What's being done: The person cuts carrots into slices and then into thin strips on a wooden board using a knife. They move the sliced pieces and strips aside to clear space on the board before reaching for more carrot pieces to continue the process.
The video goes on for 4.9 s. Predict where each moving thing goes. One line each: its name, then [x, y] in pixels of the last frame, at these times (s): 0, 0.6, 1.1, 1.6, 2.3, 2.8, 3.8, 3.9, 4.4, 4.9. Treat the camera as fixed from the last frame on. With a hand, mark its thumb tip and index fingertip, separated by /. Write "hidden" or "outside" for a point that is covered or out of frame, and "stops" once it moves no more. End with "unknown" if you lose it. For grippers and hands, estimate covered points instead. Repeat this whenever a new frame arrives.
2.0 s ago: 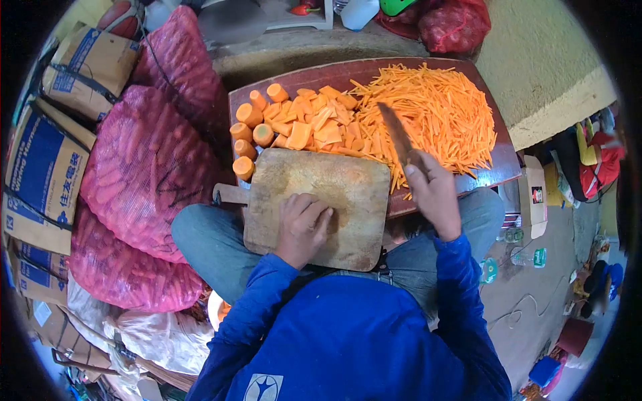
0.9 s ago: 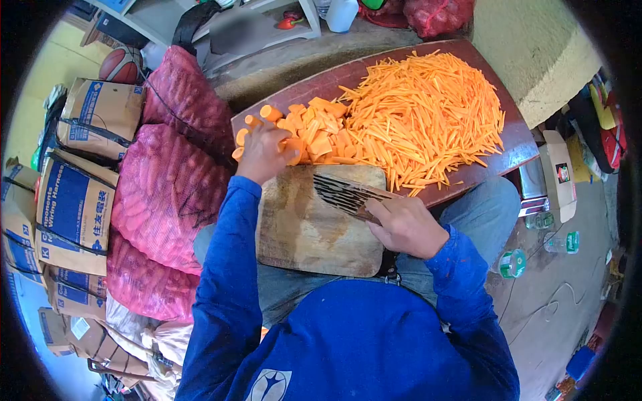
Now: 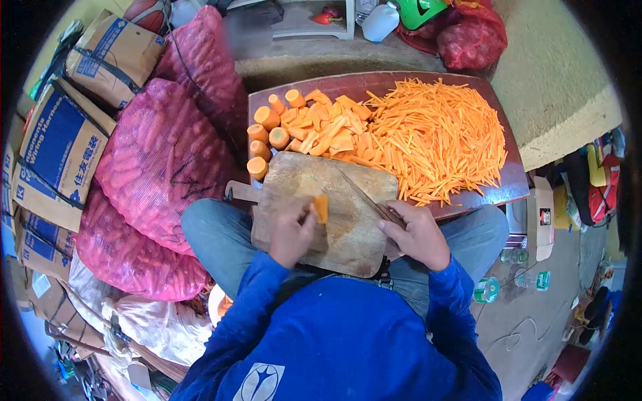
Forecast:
kitchen knife: [373, 204] [338, 223] [340, 233] [329, 228] [324, 226] [322, 224] [317, 227] [318, 229] [317, 224] [321, 230]
carrot slice: [320, 209] [330, 218] [331, 218] [331, 220] [327, 216] stops
left hand: [312, 212]/[311, 198] [331, 238]/[334, 224] [325, 242]/[333, 226] [323, 244]/[328, 225] [322, 242]/[327, 224] [321, 242]/[323, 225] [318, 243]/[318, 231] [317, 243]/[318, 231] [320, 239]/[319, 231] [320, 235]/[318, 228]
right hand: [381, 227]/[382, 212] [354, 253]/[355, 234] [353, 270]/[354, 239] [343, 262]/[340, 234] [338, 258]/[338, 233] [338, 257]/[336, 231] [332, 258]/[331, 237] [334, 260]/[331, 239] [330, 249]/[331, 231] [334, 257]/[335, 237]

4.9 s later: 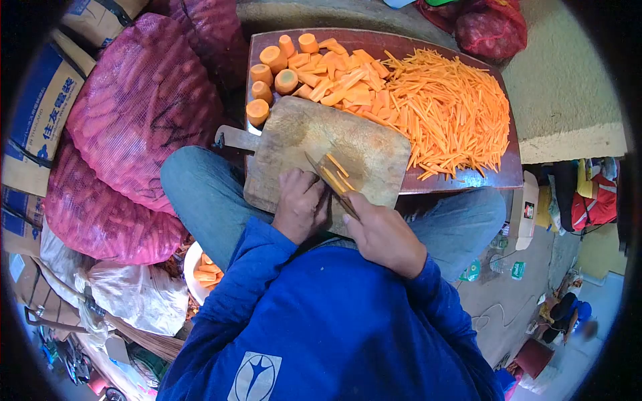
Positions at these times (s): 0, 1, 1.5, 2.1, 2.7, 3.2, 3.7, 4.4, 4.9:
kitchen knife: [333, 187] [353, 204] [348, 193] [456, 127] [441, 147] [429, 154] [423, 153] [388, 176] [358, 181]
carrot slice: [336, 175] [347, 167] [346, 170] hidden hidden hidden hidden hidden hidden
carrot slice: hidden hidden hidden hidden hidden hidden [364, 98] [352, 164] [343, 176]
left hand: [326, 194]/[327, 186] [342, 170]/[345, 133] [306, 149]/[300, 135] [347, 142]/[345, 127] [378, 97]/[385, 95] [375, 107]/[375, 104] [357, 86]/[363, 82] [352, 193]/[358, 172] [336, 204]/[348, 183]
right hand: [347, 219]/[347, 197] [359, 234]/[356, 208] [361, 228]/[365, 209] [460, 148]/[462, 136] [445, 171]/[438, 160] [434, 180]/[427, 168] [428, 180]/[424, 166] [401, 208]/[397, 192] [372, 215]/[370, 200]

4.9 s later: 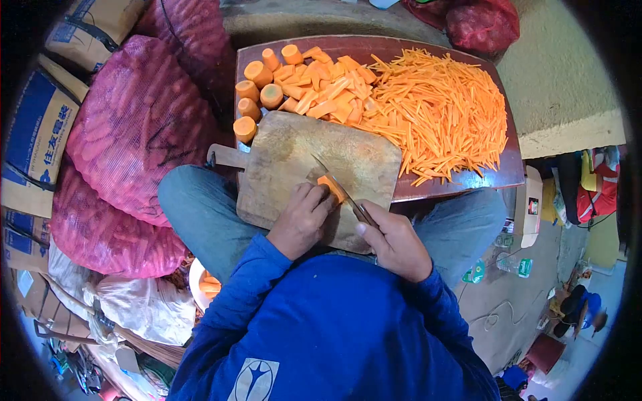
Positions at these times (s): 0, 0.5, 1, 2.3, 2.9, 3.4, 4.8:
kitchen knife: [344, 194] [345, 212] [340, 205] [336, 203] [329, 199] [332, 200] [425, 125]
left hand: [326, 217]/[336, 196] [323, 213]/[333, 195] [323, 211]/[332, 193] [325, 206]/[327, 192] [321, 209]/[323, 195] [323, 207]/[325, 193] [315, 196]/[316, 193]
right hand: [359, 228]/[358, 212] [361, 249]/[361, 223] [354, 243]/[356, 213] [348, 238]/[348, 214] [341, 234]/[344, 213] [346, 234]/[344, 214] [428, 154]/[431, 144]

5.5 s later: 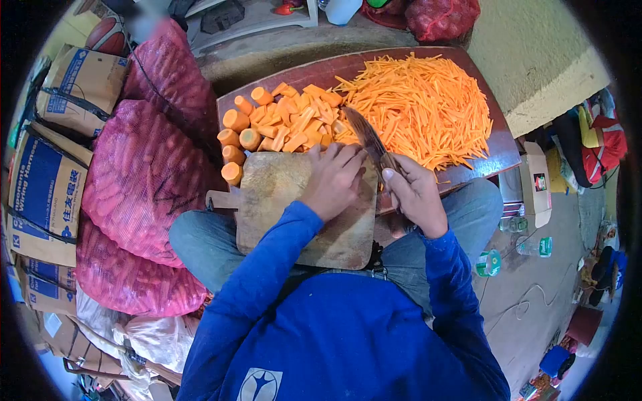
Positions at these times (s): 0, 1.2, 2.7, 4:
kitchen knife: [373, 144] [383, 150] [382, 154] [325, 217]
stacked carrot slices: hidden hidden [335, 92] [305, 209]
left hand: [356, 173]/[365, 155] [337, 145]/[339, 122] [334, 102]/[333, 85] [295, 226]/[297, 207]
right hand: [383, 174]/[379, 164] [388, 178]/[388, 164] [388, 181]/[389, 163] [344, 241]/[340, 231]

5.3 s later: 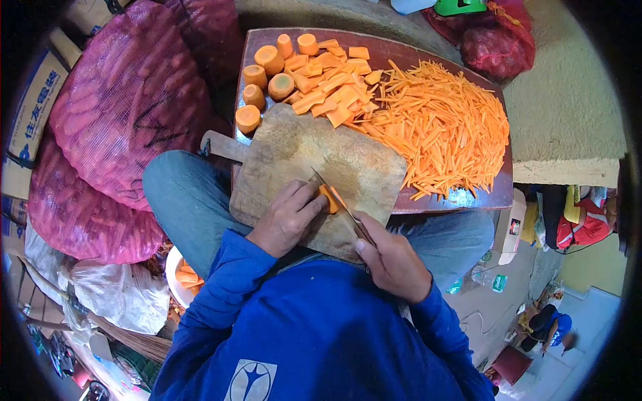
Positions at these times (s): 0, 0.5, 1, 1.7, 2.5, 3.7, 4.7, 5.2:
kitchen knife: [344, 208] [335, 198] [327, 194] [330, 203] [337, 214] [326, 207] [381, 190] [470, 132]
stacked carrot slices: [330, 198] [332, 193] [330, 191] [333, 190] [333, 192] [330, 193] [378, 164] hidden
left hand: [315, 216]/[323, 197] [319, 213]/[327, 196] [316, 217]/[326, 197] [312, 217]/[321, 195] [308, 216]/[317, 195] [307, 217]/[315, 198] [293, 198]/[292, 196] [294, 195]/[294, 193]
right hand: [357, 245]/[354, 217] [346, 234]/[344, 207] [341, 231]/[339, 205] [345, 238]/[342, 216] [352, 251]/[347, 227] [340, 242]/[340, 222] [391, 215]/[388, 199] [471, 152]/[463, 157]

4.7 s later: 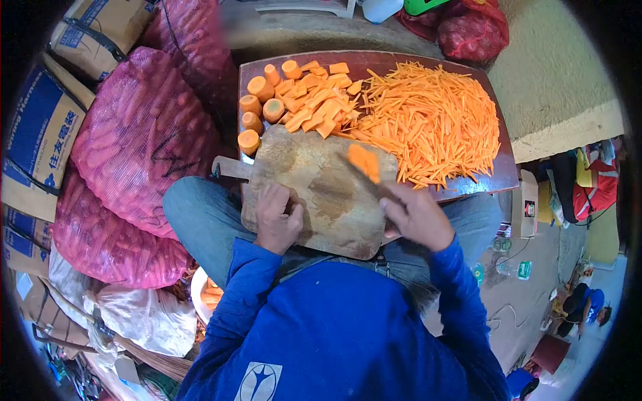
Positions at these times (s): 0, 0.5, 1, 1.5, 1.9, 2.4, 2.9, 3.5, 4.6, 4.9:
kitchen knife: [371, 185] [445, 115] [423, 132] [419, 133] [413, 137] [411, 138] [408, 142] [399, 142] [388, 153] [366, 191]
bunch of carrot slices: hidden hidden hidden hidden hidden hidden hidden [317, 114] [325, 181] [322, 183]
left hand: [295, 205]/[293, 202] [297, 203]/[295, 199] [375, 137]/[366, 130] [366, 123]/[367, 108] [340, 121]/[335, 101] [345, 122]/[335, 104] [336, 109]/[339, 96] [315, 111]/[316, 94] [321, 181]/[320, 167] [313, 193]/[308, 168]
right hand: [383, 206]/[380, 193] [449, 133]/[444, 141] [432, 150]/[423, 156] [423, 154]/[414, 148] [416, 158]/[411, 153] [414, 159]/[412, 151] [409, 162]/[408, 153] [402, 165]/[401, 155] [396, 177]/[394, 163] [376, 218]/[374, 206]

